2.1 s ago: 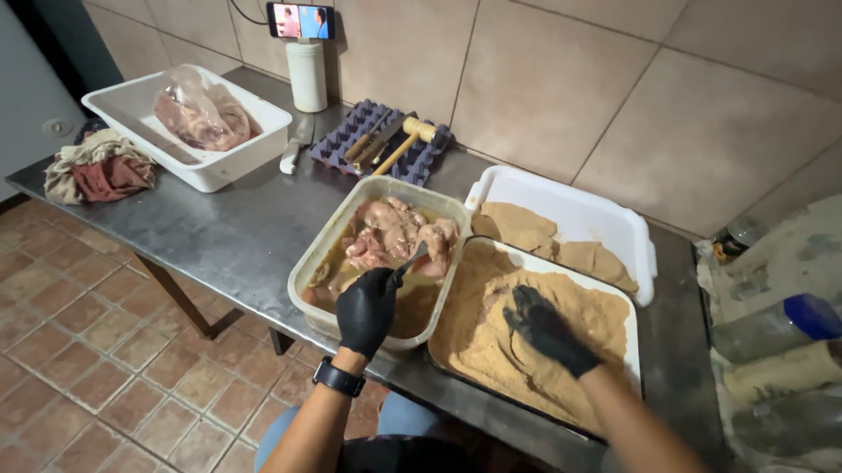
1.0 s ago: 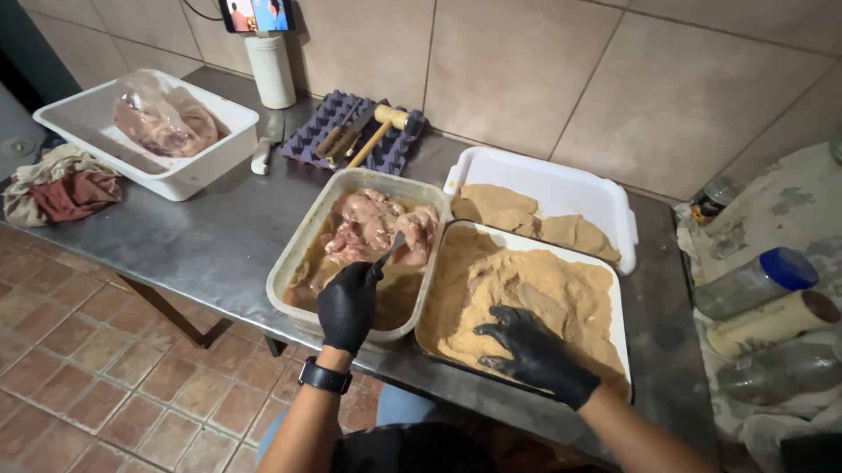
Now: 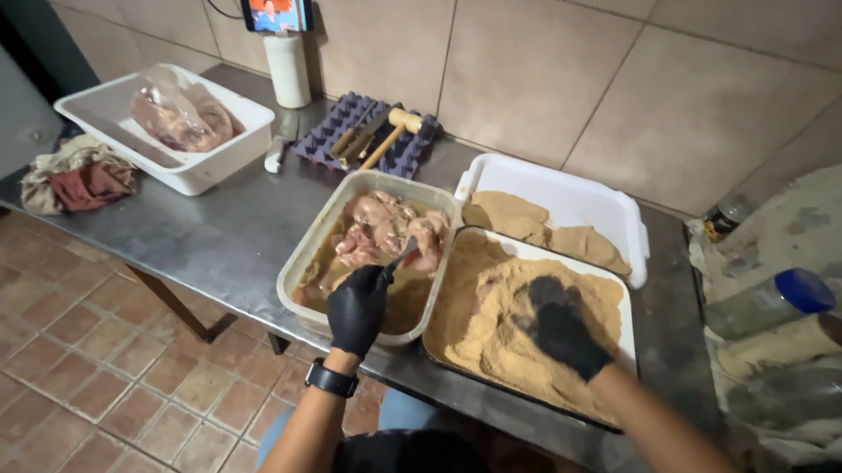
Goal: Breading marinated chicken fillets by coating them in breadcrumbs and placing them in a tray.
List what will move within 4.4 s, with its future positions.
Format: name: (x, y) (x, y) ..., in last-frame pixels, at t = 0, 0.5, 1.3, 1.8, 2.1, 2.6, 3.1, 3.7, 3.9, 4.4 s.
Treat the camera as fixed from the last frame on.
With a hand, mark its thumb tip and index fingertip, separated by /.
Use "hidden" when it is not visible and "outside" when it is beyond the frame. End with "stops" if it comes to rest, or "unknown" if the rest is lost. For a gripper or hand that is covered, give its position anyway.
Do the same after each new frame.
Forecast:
right hand: (513, 320)/(528, 288) (529, 308)/(536, 287) (552, 332)/(554, 300) (553, 330)/(554, 305) (508, 276)/(506, 256) (497, 289)/(504, 272) (511, 304)/(513, 281) (540, 303)/(549, 277) (560, 307)/(563, 273) (496, 365)/(490, 341)

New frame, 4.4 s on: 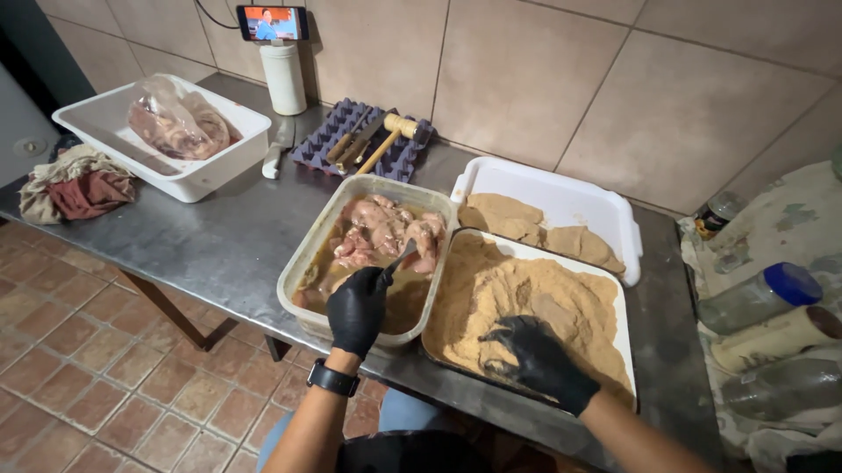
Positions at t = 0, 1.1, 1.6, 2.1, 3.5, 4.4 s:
right hand: (494, 362)/(488, 339) (508, 325)/(517, 290) (536, 300)/(540, 291) (563, 286)/(564, 272) (500, 280)/(504, 264) (515, 292)/(523, 272)

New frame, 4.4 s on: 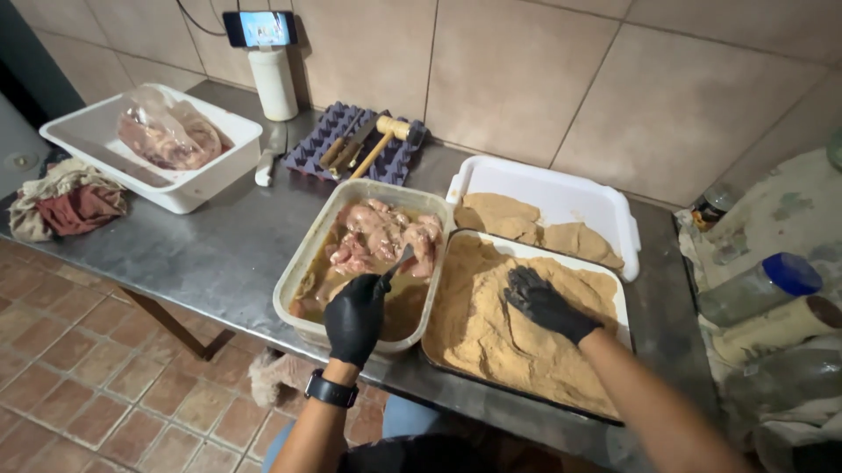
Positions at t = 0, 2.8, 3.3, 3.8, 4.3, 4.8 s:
large breaded chicken fillet: hidden hidden hidden (513, 308) (525, 307) (536, 306)
right hand: (511, 293)/(518, 272) (495, 168)/(503, 165) (489, 231)/(481, 227) (503, 305)/(499, 280) (552, 327)/(541, 301) (464, 332)/(465, 302)

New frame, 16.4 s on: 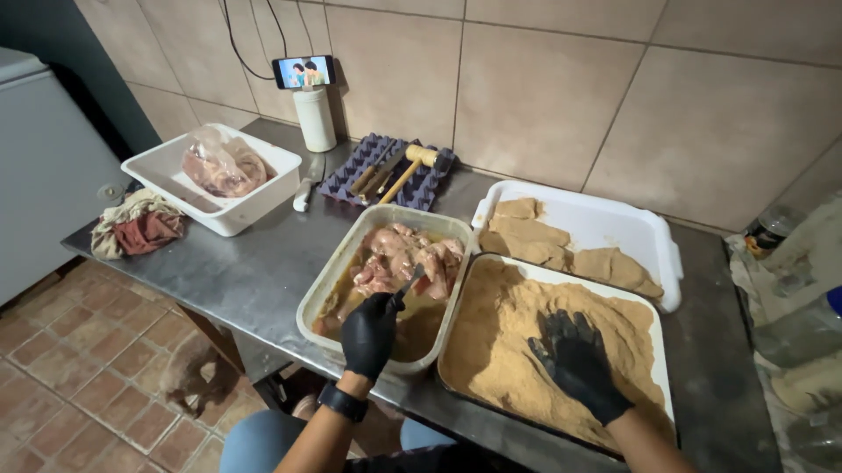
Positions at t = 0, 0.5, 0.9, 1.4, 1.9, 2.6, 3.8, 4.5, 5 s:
large breaded chicken fillet: hidden hidden hidden hidden hidden (572, 319) (532, 314) (532, 314) (535, 338)
right hand: (533, 347)/(550, 316) (535, 347)/(552, 316) (537, 340)/(554, 317) (538, 337)/(542, 309) (537, 337)/(541, 306) (581, 307)/(585, 287) (503, 299)/(503, 284) (486, 333)/(502, 293) (524, 318)/(532, 297)

